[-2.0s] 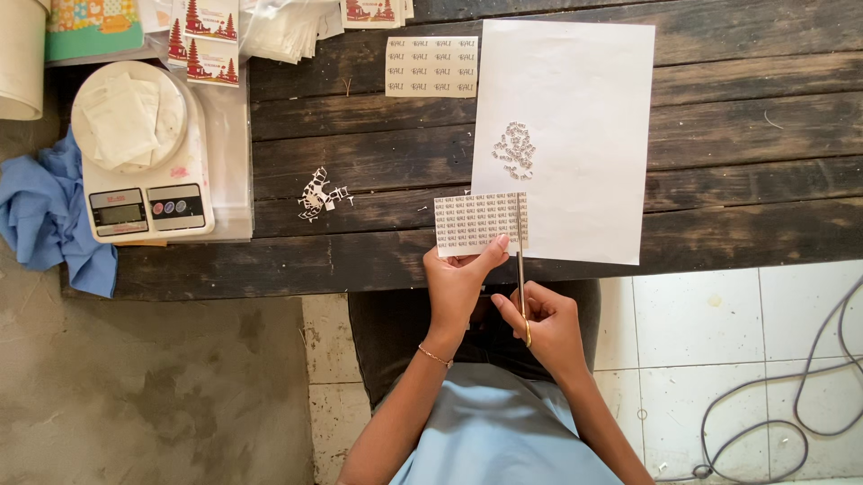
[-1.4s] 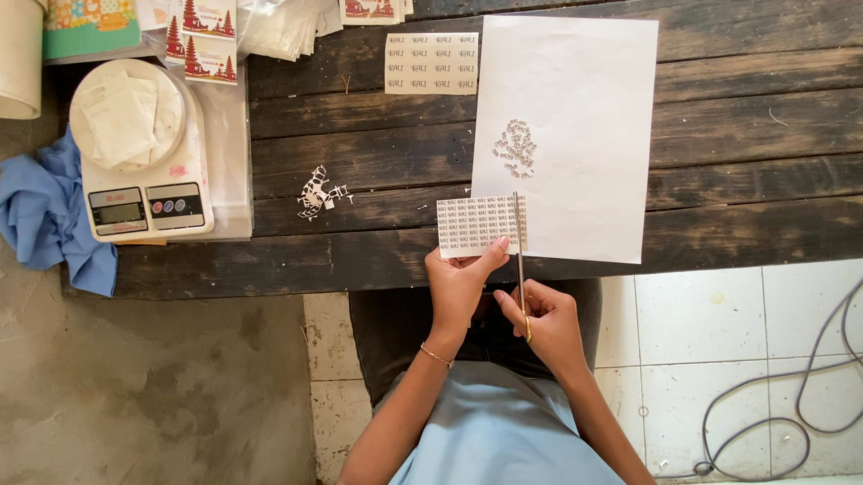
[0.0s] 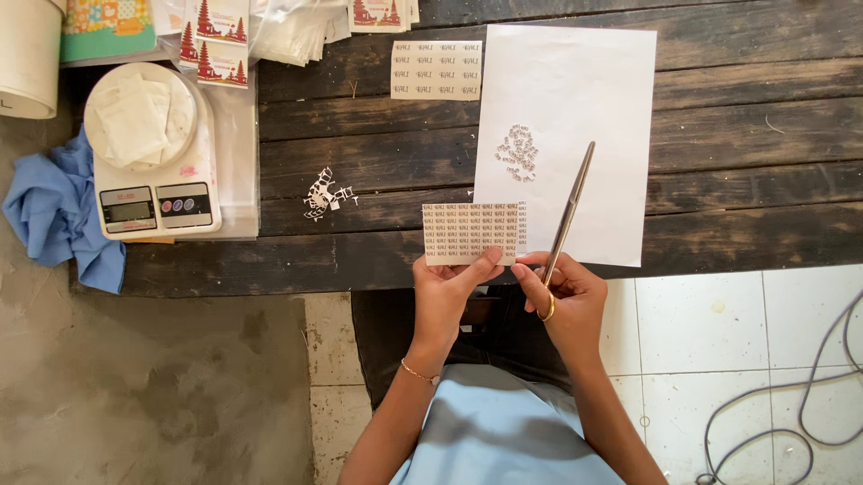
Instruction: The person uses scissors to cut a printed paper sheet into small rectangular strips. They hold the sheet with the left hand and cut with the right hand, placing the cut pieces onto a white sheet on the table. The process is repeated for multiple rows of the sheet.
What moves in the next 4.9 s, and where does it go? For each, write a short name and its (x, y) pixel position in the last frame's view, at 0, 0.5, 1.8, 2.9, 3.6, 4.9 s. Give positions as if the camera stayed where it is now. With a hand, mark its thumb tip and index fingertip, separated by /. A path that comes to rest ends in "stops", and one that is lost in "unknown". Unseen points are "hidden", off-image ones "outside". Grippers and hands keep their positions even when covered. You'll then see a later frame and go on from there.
scissors with gold handles: (561, 240) (562, 239) (520, 289) (522, 285) (521, 282) (528, 281)
label sheet with small print: (471, 233) (471, 231) (472, 211) (479, 214) (477, 214) (486, 224)
left hand: (500, 254)/(485, 236) (498, 253)/(485, 237) (505, 239)/(485, 216) (513, 242)/(493, 223) (516, 243)/(497, 226) (524, 248)/(503, 237)
right hand: (516, 269)/(522, 262) (518, 274)/(525, 264) (482, 336)/(504, 317) (488, 316)/(511, 323) (491, 305)/(513, 326) (496, 305)/(515, 325)

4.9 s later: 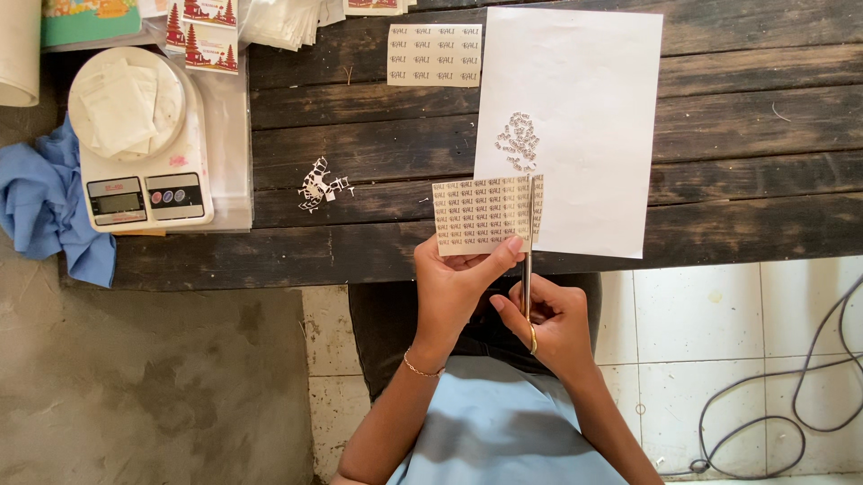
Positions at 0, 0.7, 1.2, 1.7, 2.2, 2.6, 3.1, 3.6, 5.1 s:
scissors with gold handles: (527, 273) (527, 270) (522, 267) (514, 265) (512, 264) (527, 252) (547, 228) (505, 279) (504, 278)
label sheet with small print: (485, 216) (485, 215) (483, 217) (480, 216) (478, 216) (457, 213) (476, 228) (440, 199) (459, 209)
left hand: (524, 241)/(503, 229) (522, 238)/(500, 228) (520, 240)/(499, 235) (510, 231)/(493, 231) (508, 232)/(493, 229) (483, 229)/(475, 230) (490, 246)/(487, 243) (472, 217)/(463, 214) (489, 237)/(478, 220)
right hand: (494, 299)/(514, 318) (495, 295)/(511, 316) (490, 295)/(506, 315) (486, 285)/(499, 312) (487, 285)/(498, 310) (494, 280)/(500, 293) (508, 250)/(511, 250) (473, 328)/(488, 313) (474, 313)/(501, 322)

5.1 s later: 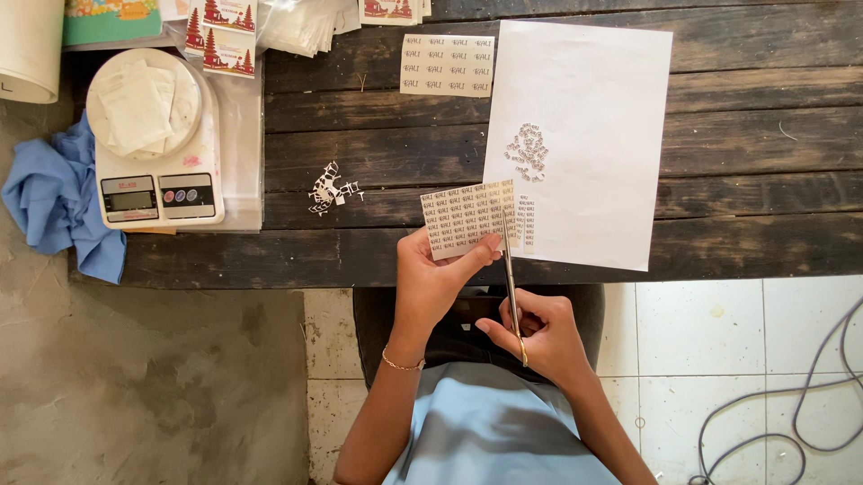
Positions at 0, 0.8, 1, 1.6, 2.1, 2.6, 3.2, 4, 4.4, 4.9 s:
scissors with gold handles: (511, 287) (516, 288) (516, 286) (518, 289) (518, 284) (518, 282) (518, 276) (551, 259) (618, 243) (590, 207)
label sheet with small print: (469, 218) (477, 227) (477, 226) (480, 233) (480, 231) (480, 235) (483, 227) (426, 143) (437, 147) (437, 147)
left hand: (499, 246)/(488, 230) (506, 247)/(500, 244) (507, 247)/(500, 242) (508, 254)/(504, 245) (508, 253)/(502, 254) (510, 256)/(503, 259) (510, 247)/(502, 252) (432, 160)/(406, 148) (501, 211)/(488, 187) (507, 231)/(508, 211)
right hand: (481, 322)/(507, 330) (487, 317)/(511, 332) (487, 315)/(512, 331) (488, 316)/(521, 330) (490, 311)/(511, 330) (495, 306)/(514, 332) (497, 301)/(511, 328) (527, 284)/(535, 309) (569, 257)/(571, 284) (534, 243)/(553, 239)

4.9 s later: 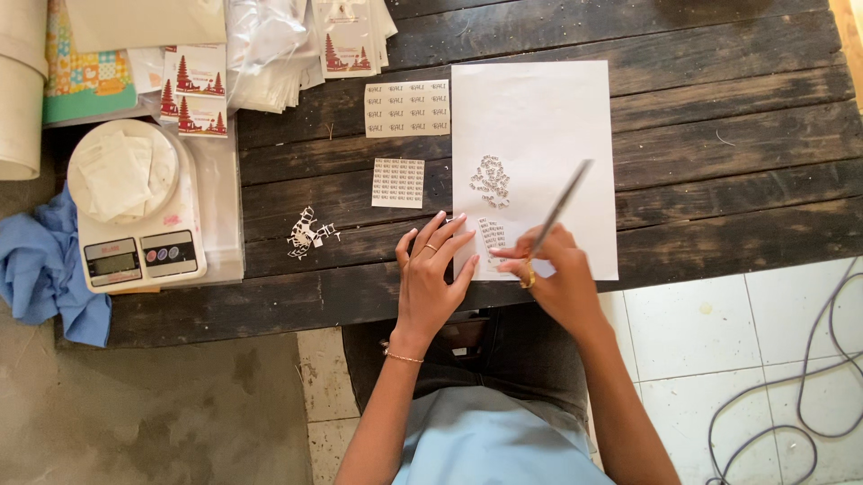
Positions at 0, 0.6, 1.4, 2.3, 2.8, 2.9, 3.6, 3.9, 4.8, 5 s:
scissors with gold handles: (547, 226) (600, 214) (670, 208) (671, 216) (531, 220) (517, 219) (451, 303) (444, 301) (455, 303) (453, 304)
narrow printed paper strip: (485, 241) (558, 215) (560, 215) (537, 222) (446, 252) (437, 254) (409, 257) (416, 265) (427, 272) (428, 272)
left hand: (475, 256)/(475, 237) (476, 259)/(474, 239) (554, 223)/(560, 209) (528, 223)/(531, 213) (453, 262)/(441, 232) (447, 259)/(442, 242) (409, 254)/(401, 247) (420, 260)/(410, 253) (426, 275)/(418, 263) (422, 279)/(417, 266)
right hand: (500, 265)/(518, 260) (556, 238)/(577, 243) (613, 206)/(616, 221) (589, 216)/(605, 225) (467, 255)/(485, 251) (453, 257)/(472, 253) (418, 359)/(434, 338) (418, 358)/(435, 343) (434, 355)/(453, 351) (435, 356)/(455, 352)

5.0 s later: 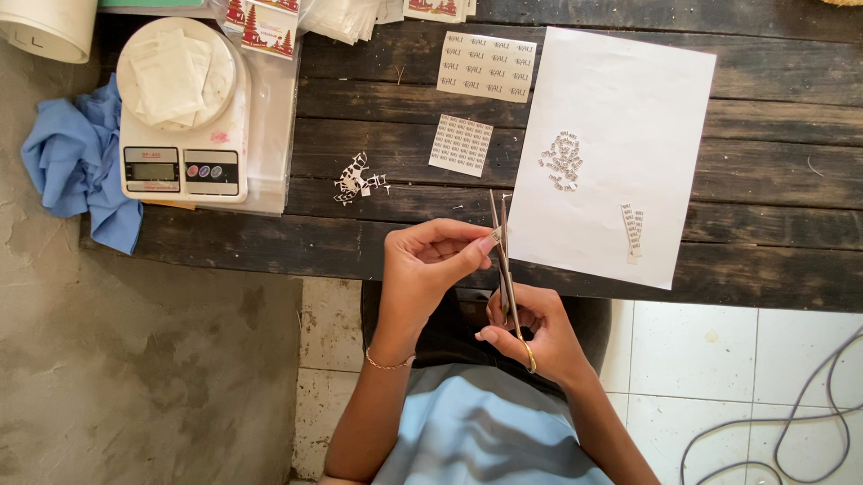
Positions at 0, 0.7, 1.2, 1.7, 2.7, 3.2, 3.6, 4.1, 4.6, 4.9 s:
narrow printed paper strip: (485, 241) (489, 245) (487, 243) (464, 239) (465, 211) (485, 201) (486, 205) (492, 206) (488, 209) (499, 201)
left hand: (491, 246)/(485, 232) (489, 254)/(485, 236) (488, 248)/(482, 232) (481, 241)/(468, 212) (473, 228)/(447, 196) (488, 234)/(473, 226) (492, 239)/(477, 229) (490, 240)/(477, 227) (479, 245)/(472, 232) (489, 247)/(481, 238)
right hand: (479, 328)/(496, 327) (490, 332)/(516, 336) (482, 327)/(505, 339) (483, 326)/(507, 340) (479, 330)/(505, 343) (480, 327)/(504, 342) (476, 330)/(502, 340) (483, 329)/(509, 342) (484, 337)/(511, 348) (481, 327)/(507, 341)

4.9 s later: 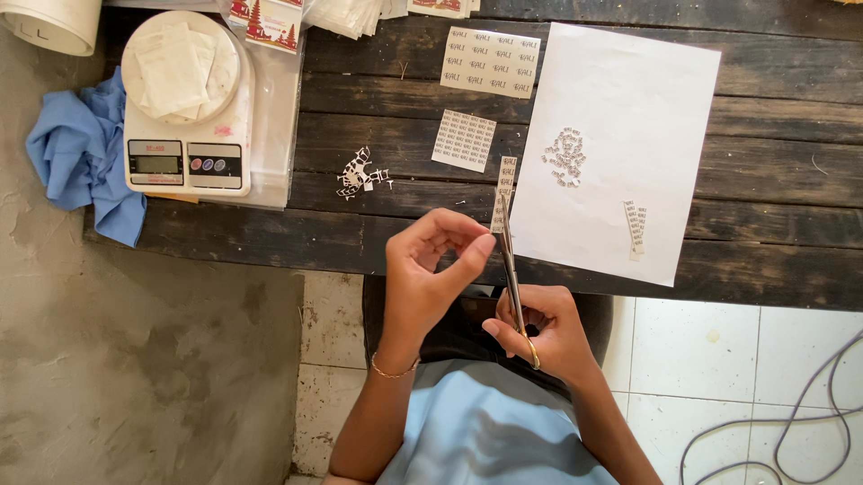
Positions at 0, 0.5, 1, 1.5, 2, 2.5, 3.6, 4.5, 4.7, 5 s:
narrow printed paper strip: (503, 194) (520, 195) (528, 217) (523, 219) (526, 225) (533, 226) (532, 233) (520, 237) (516, 235) (509, 235)
left hand: (492, 240)/(484, 231) (500, 236)/(493, 236) (493, 232)/(487, 235) (491, 232)/(485, 237) (491, 235)/(485, 239) (499, 240)/(494, 243) (487, 220)/(493, 214) (495, 223)/(491, 226) (490, 222)/(487, 225) (485, 223)/(479, 224)

